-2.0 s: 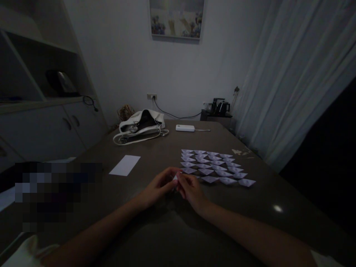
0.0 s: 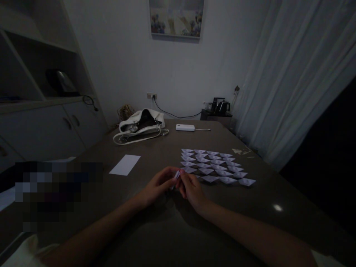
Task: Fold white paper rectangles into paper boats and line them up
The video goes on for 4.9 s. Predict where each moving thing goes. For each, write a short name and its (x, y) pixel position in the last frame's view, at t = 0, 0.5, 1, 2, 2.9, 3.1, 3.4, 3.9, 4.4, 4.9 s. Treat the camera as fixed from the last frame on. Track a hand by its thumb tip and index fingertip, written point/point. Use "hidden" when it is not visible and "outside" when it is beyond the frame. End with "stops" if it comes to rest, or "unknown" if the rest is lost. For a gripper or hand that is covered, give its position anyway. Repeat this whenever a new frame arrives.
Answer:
folded white paper: (176, 177) (175, 179) (172, 176) (167, 176) (169, 176) (170, 177) (172, 177) (175, 181) stops
left hand: (178, 179)/(182, 174) (176, 176)/(180, 172) (171, 171)/(178, 169) (164, 169)/(171, 165) (174, 172)/(170, 168) (171, 168)/(170, 170) (172, 170)/(169, 170) (172, 173)/(168, 173) (172, 172)/(172, 177) (176, 176)/(173, 174)
right hand: (182, 169)/(177, 187) (181, 168)/(177, 186) (182, 169)/(177, 187) (179, 171)/(176, 189) (172, 177)/(174, 188) (173, 178)/(174, 184) (175, 176)/(175, 178) (176, 174)/(174, 183) (175, 173)/(174, 183) (179, 170)/(176, 181)

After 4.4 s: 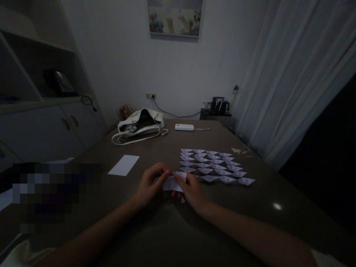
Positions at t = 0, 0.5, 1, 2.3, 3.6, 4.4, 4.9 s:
left hand: (171, 172)/(171, 177) (175, 176)/(172, 174) stops

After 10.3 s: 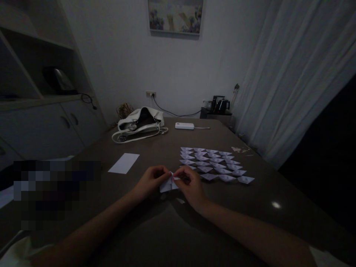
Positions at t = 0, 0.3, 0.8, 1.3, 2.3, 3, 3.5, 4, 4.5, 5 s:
right hand: (175, 178)/(174, 178) (175, 178)/(175, 178) (180, 172)/(175, 172) (173, 173)/(170, 177) (173, 173)/(169, 176) (173, 174)/(168, 175) (172, 175)/(172, 182) (172, 178)/(173, 183) stops

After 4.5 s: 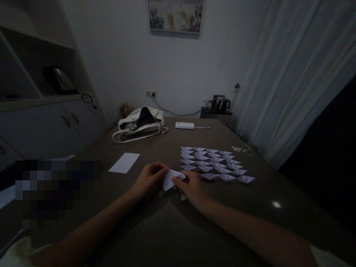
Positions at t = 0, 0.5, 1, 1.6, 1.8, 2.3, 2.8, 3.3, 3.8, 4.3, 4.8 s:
folded white paper: (171, 179) (171, 180) (172, 180) (171, 181) (171, 182) (171, 183) (172, 179) (171, 182) (170, 183) stops
right hand: (172, 177)/(174, 182) (172, 178)/(174, 183) (172, 179)/(174, 184) (171, 180)/(174, 185) (171, 180)/(174, 185) (171, 181)/(174, 186) (172, 177)/(172, 179) (170, 180)/(170, 182) (169, 182)/(168, 182) (168, 185)/(168, 187) (168, 185)/(167, 187)

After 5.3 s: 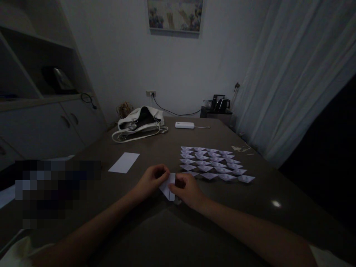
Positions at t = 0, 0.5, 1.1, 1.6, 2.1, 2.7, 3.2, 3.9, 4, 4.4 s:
folded white paper: (168, 186) (169, 186) (171, 183) (173, 179) (173, 178) (173, 180) (171, 186) (170, 183) (169, 183) (167, 181)
left hand: (172, 172)/(169, 177) (173, 173)/(170, 179) (174, 173)/(169, 181) (170, 169)/(166, 178) (169, 166)/(165, 179) (172, 171)/(168, 181) (173, 173)/(166, 186) (171, 171)/(167, 181) (171, 171)/(166, 181) (171, 169)/(166, 178)
right hand: (169, 186)/(169, 189) (169, 185)/(168, 187) (170, 181)/(169, 181) (172, 177)/(172, 177) (173, 176)/(173, 177) (174, 174)/(174, 179) (174, 174)/(177, 184) (176, 170)/(176, 184) (176, 170)/(176, 184) (175, 171)/(173, 184)

